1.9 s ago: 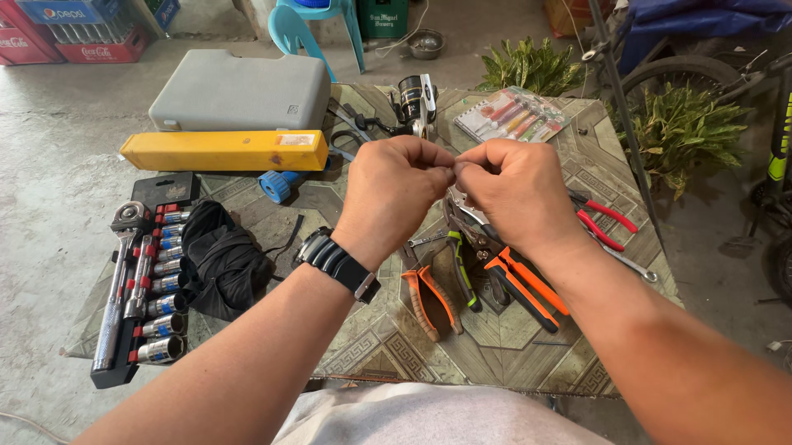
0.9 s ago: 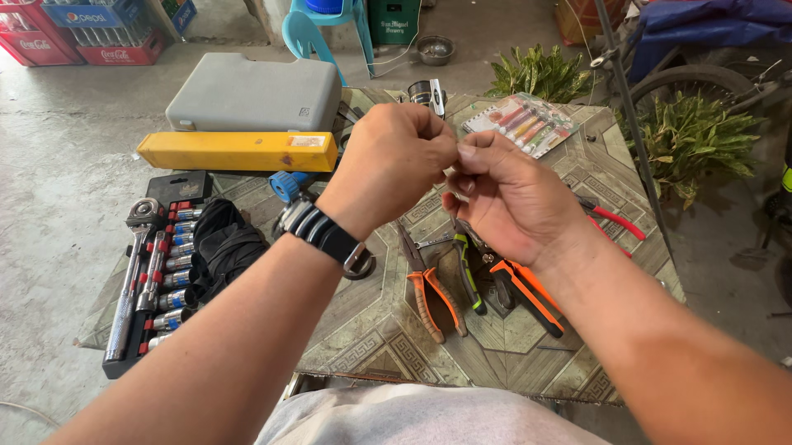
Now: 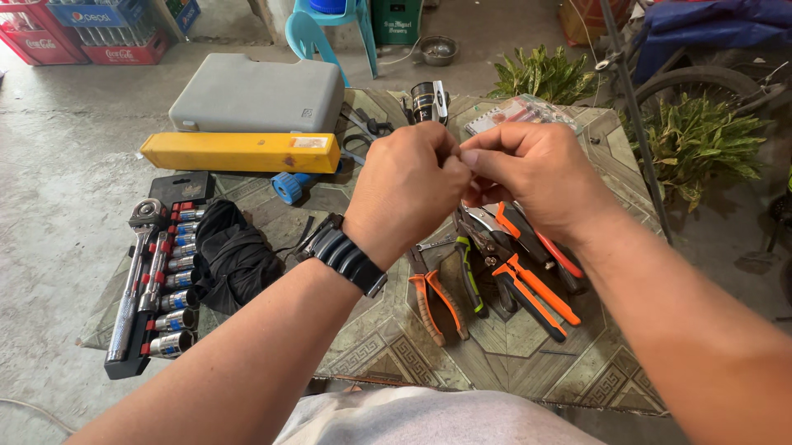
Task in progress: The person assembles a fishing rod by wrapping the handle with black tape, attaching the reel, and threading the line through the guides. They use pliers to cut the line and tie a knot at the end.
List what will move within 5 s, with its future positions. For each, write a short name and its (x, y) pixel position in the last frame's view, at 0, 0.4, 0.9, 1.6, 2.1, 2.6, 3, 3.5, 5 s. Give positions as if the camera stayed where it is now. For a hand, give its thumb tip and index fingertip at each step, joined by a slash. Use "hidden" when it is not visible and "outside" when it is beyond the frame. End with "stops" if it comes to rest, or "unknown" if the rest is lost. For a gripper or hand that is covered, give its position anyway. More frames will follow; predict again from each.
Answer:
thin fishing line with metal swivel: (460, 153) (464, 161) (453, 137) (465, 150) (464, 140) (475, 137) stops
left hand: (461, 158)/(447, 166) (459, 168)/(447, 175) (423, 142)/(422, 153) (454, 149)/(454, 158) (447, 140)/(447, 150) (467, 134)/(462, 127) (467, 141)/(462, 131) (471, 141)/(464, 131) (456, 129)/(448, 150)
right hand: (471, 157)/(459, 160) (471, 172)/(463, 173) (501, 127)/(490, 125) (476, 142)/(466, 145) (482, 139)/(470, 140) (499, 125)/(478, 137) (500, 128)/(480, 136) (500, 130)/(482, 141) (488, 130)/(475, 114)

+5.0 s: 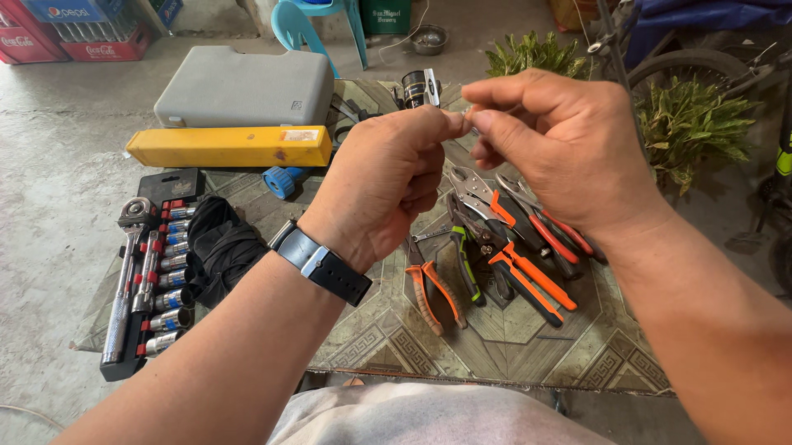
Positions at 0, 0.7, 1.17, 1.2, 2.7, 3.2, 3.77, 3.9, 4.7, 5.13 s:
thin fishing line with metal swivel: (470, 121) (456, 128) (457, 117) (457, 117) (475, 142) (460, 146) (456, 150) (459, 153) (454, 169) (456, 169)
left hand: (450, 115)/(442, 138) (455, 121)/(457, 129) (445, 113)/(449, 123) (446, 113)/(450, 122) (451, 118)/(454, 125) (456, 137)/(458, 148) (449, 135)/(452, 144) (451, 143)/(457, 145) (449, 159)/(446, 167) (450, 158)/(446, 159)
right hand: (482, 116)/(469, 100) (464, 122)/(465, 120) (478, 115)/(467, 115) (477, 118)/(466, 115) (494, 122)/(501, 116) (479, 131)/(470, 128) (473, 133)/(466, 140) (471, 141)/(463, 147) (461, 159)/(457, 166) (472, 154)/(468, 163)

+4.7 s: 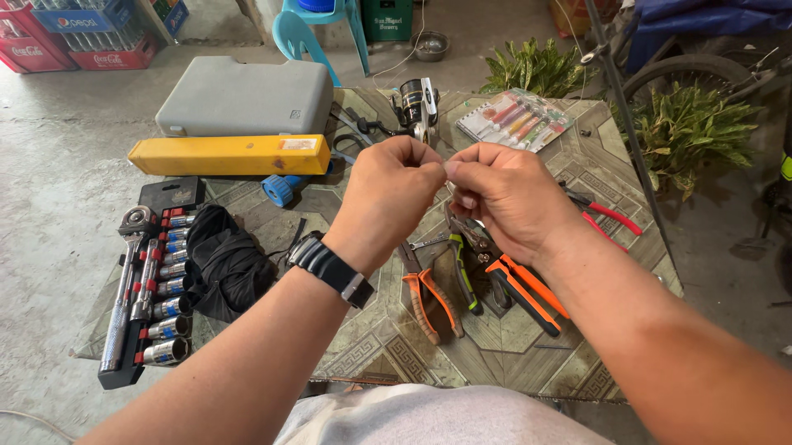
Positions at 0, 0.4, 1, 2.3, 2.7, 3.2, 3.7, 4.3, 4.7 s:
thin fishing line with metal swivel: (445, 176) (447, 176) (460, 201) (467, 213) (446, 183) (397, 158) (379, 161) (311, 185) (308, 186)
orange and black handled snips: (514, 274) (514, 274) (514, 274) (514, 274) (517, 265) (530, 260) (513, 256) (519, 268) (519, 268)
left hand: (440, 166)/(438, 174) (441, 165)/(438, 166) (457, 194)/(456, 188) (463, 206)/(462, 204) (440, 176)/(441, 178) (391, 146)/(403, 148) (365, 159)/(381, 152) (283, 189)/(296, 187) (280, 175)/(289, 172)
right hand: (453, 166)/(449, 172) (462, 161)/(459, 170) (467, 179)/(465, 187) (536, 259)/(542, 222) (516, 301)/(529, 262) (510, 278)/(529, 254) (499, 281)/(522, 241) (386, 118)/(390, 121) (352, 102)/(343, 118)

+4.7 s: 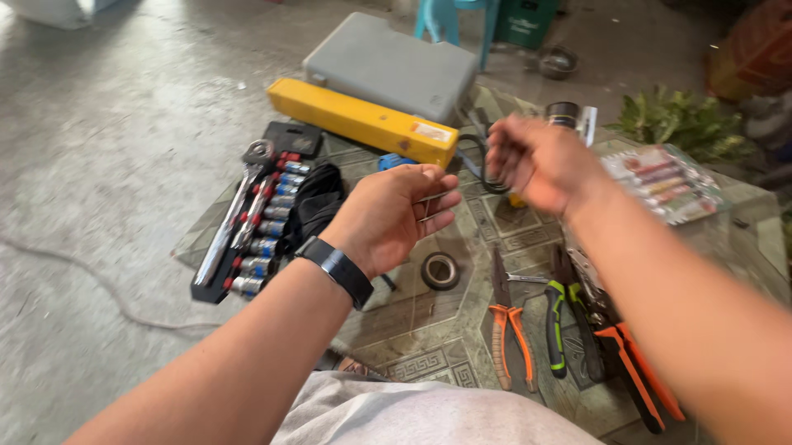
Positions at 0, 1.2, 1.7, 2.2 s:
thin fishing line with metal swivel: (443, 188) (539, 198) (571, 176) (557, 187)
left hand: (430, 171)/(439, 171) (547, 225)/(556, 217) (532, 192)/(545, 190) (540, 157)/(548, 165)
right hand: (515, 116)/(500, 129) (552, 189)/(532, 187) (628, 160)/(611, 160) (571, 203)/(563, 195)

